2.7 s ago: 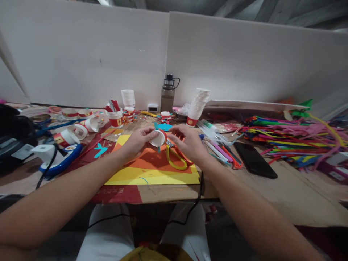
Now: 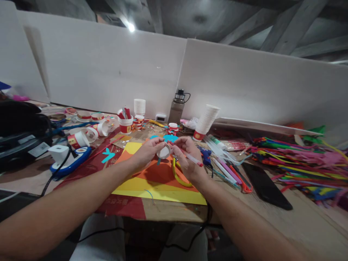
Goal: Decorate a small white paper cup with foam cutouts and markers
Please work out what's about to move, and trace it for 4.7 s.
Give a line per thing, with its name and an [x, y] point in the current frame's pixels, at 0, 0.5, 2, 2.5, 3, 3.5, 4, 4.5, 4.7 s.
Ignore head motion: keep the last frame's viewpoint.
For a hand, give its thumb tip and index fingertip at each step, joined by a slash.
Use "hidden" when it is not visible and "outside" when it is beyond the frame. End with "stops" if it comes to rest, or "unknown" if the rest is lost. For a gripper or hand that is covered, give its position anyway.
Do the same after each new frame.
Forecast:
clear pen with red end: [190, 157] [185, 158] stops

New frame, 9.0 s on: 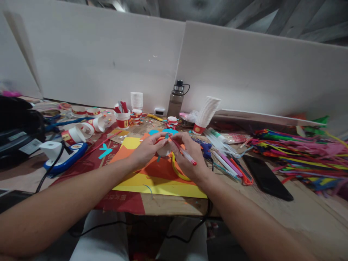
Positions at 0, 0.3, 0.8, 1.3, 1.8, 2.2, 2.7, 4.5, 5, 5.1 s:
small cut-down white paper cup with blue foam strips: [164, 148] [164, 148] [164, 148] [165, 149] [165, 148] [164, 148] [160, 144] [157, 139] [162, 139] [164, 140]
left hand: [170, 139]/[172, 136] [170, 139]/[173, 136] [170, 140]/[173, 136] [170, 140]/[173, 136] [170, 140]/[172, 135] [170, 140]/[172, 136] [165, 135]/[166, 134] [162, 141]/[164, 135] [165, 140]/[165, 136] [167, 142]/[166, 137]
right hand: [171, 143]/[171, 140] [171, 143]/[171, 141] [172, 142]/[172, 140] [171, 142]/[172, 139] [172, 142]/[172, 140] [172, 143]/[172, 141] [175, 140]/[173, 137] [191, 147]/[188, 147] [171, 148]/[171, 137] [169, 148]/[168, 140]

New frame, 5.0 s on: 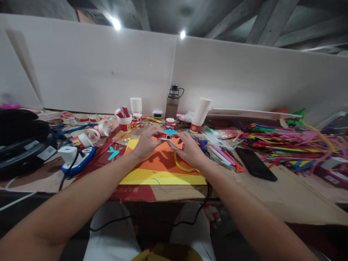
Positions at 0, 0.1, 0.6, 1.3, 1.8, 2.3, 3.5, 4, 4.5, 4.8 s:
small cut-down white paper cup with blue foam strips: [165, 138] [166, 138] [172, 142] [174, 144] [171, 145] [166, 140] [161, 150] stops
left hand: [167, 139]/[167, 135] [169, 140]/[168, 136] [168, 136]/[168, 140] [169, 138]/[168, 141] [170, 140]/[171, 139] [164, 135]/[165, 137] [135, 130]/[135, 131] unknown
right hand: [173, 145]/[172, 136] [172, 145]/[170, 139] [173, 144]/[172, 142] [177, 140]/[175, 143] [175, 143]/[173, 144] [180, 139]/[179, 142] [176, 144]/[174, 148] [175, 146]/[172, 149] [174, 147]/[170, 149] [163, 139]/[161, 140]

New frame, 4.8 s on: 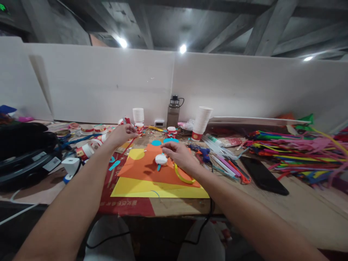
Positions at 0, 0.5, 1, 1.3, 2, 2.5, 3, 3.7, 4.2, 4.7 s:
thin red strip: [130, 142] [146, 155] [163, 136] [158, 144] [163, 142] [165, 150] [163, 154] stops
left hand: [139, 136]/[136, 134] [155, 149]/[152, 145] [148, 133]/[145, 141] [161, 137]/[159, 146] [165, 148]/[161, 152] [166, 144]/[169, 152] [170, 149]/[168, 155] stops
right hand: [162, 149]/[160, 150] [154, 141]/[157, 144] [178, 127]/[178, 131] [159, 145]/[159, 146] [164, 142]/[166, 143] [167, 141]/[170, 141] [165, 142]/[168, 139] [167, 140]/[168, 142] stops

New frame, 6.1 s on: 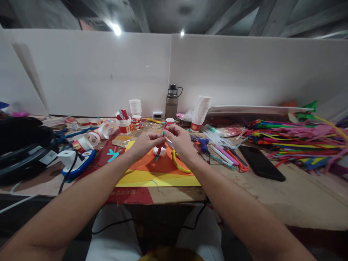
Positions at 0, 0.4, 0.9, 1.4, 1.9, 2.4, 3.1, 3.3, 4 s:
thin red strip: [160, 146] [160, 146] [160, 146] [159, 143] [160, 131] [155, 129] [153, 128] stops
left hand: [167, 139]/[165, 145] [166, 139]/[165, 146] [166, 139]/[165, 146] [165, 139]/[164, 145] [155, 131]/[153, 132] [158, 130]/[155, 133] [160, 130]/[158, 134] [159, 130]/[159, 132] [154, 127]/[156, 127]
right hand: [163, 131]/[164, 132] [164, 130]/[164, 133] [164, 130]/[164, 133] [166, 128]/[166, 131] [167, 131]/[169, 134] [164, 135]/[164, 139] [163, 135]/[164, 139] stops

